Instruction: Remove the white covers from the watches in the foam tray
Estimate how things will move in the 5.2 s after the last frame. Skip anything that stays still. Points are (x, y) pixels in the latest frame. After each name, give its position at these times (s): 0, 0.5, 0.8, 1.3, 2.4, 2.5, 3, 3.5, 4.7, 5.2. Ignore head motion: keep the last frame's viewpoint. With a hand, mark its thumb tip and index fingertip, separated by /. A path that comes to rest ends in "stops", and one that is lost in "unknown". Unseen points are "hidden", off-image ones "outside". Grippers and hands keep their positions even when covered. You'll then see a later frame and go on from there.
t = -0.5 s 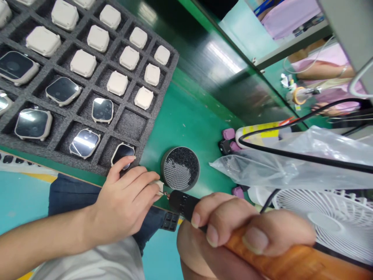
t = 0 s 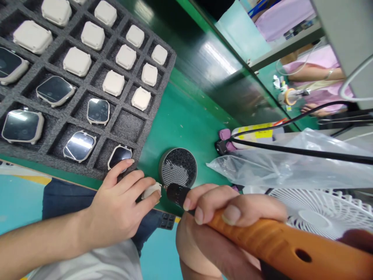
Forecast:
orange electric screwdriver: (268, 241) (243, 234) (241, 239) (334, 252) (275, 253) (269, 250) (246, 244) (245, 248) (298, 237) (277, 239)
left hand: (147, 200)/(159, 192) (148, 199)/(158, 192) (149, 198)/(159, 192) (146, 204)/(161, 190) (154, 210)/(161, 197) (155, 210)/(161, 197) (155, 209)/(159, 196) (155, 209)/(158, 196) (148, 202)/(157, 196) (154, 210)/(162, 199)
right hand: (268, 257)/(233, 220) (248, 247)/(212, 222) (246, 227)/(205, 222) outside/(327, 224) (292, 279)/(238, 238) (290, 278)/(235, 235) (265, 253)/(218, 235) (258, 262)/(214, 235) outside/(367, 216) unknown

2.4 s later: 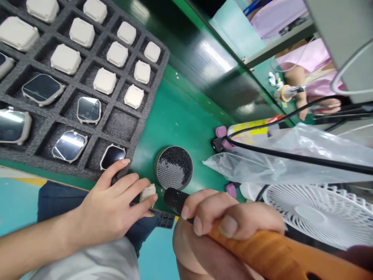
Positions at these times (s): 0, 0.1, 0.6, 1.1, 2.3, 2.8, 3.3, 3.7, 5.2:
orange electric screwdriver: (262, 249) (257, 246) (235, 241) (234, 245) (286, 231) (265, 234) (244, 237) (225, 236) hidden
left hand: (149, 209)/(155, 196) (149, 209)/(155, 196) (149, 208)/(154, 195) (149, 208)/(153, 195) (143, 201)/(152, 195) (148, 209)/(157, 197) (147, 207)/(155, 196) (148, 204)/(154, 195) (143, 209)/(154, 194)
right hand: (278, 275)/(228, 235) (276, 274)/(225, 231) (253, 250)/(209, 232) (246, 259)/(205, 232) outside/(354, 208) unknown

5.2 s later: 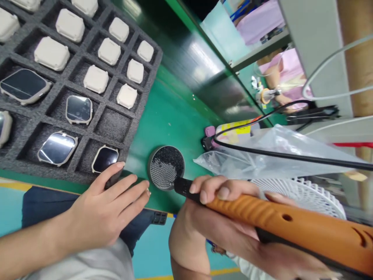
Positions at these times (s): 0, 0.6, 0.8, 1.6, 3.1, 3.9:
orange electric screwdriver: hidden (266, 211) (263, 236) hidden (278, 219) hidden

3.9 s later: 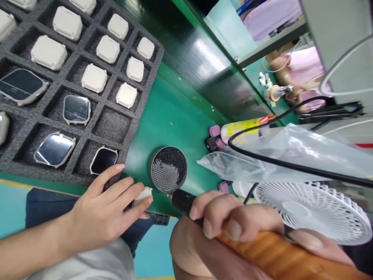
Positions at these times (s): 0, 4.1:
white smartwatch: (143, 196) (112, 124)
white smartwatch: (126, 95) (143, 198)

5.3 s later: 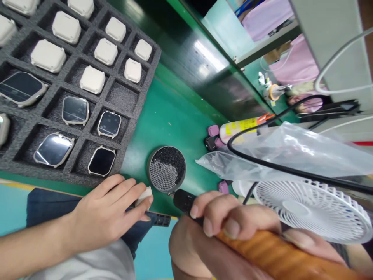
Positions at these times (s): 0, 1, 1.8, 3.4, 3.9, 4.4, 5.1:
orange electric screwdriver: (265, 250) (208, 238) (291, 231) (219, 234) (241, 258) (267, 254) (306, 248)
right hand: (266, 259)/(218, 196) (216, 233)/(182, 228) outside/(260, 195) (227, 246)/(196, 189) outside/(234, 235) unknown

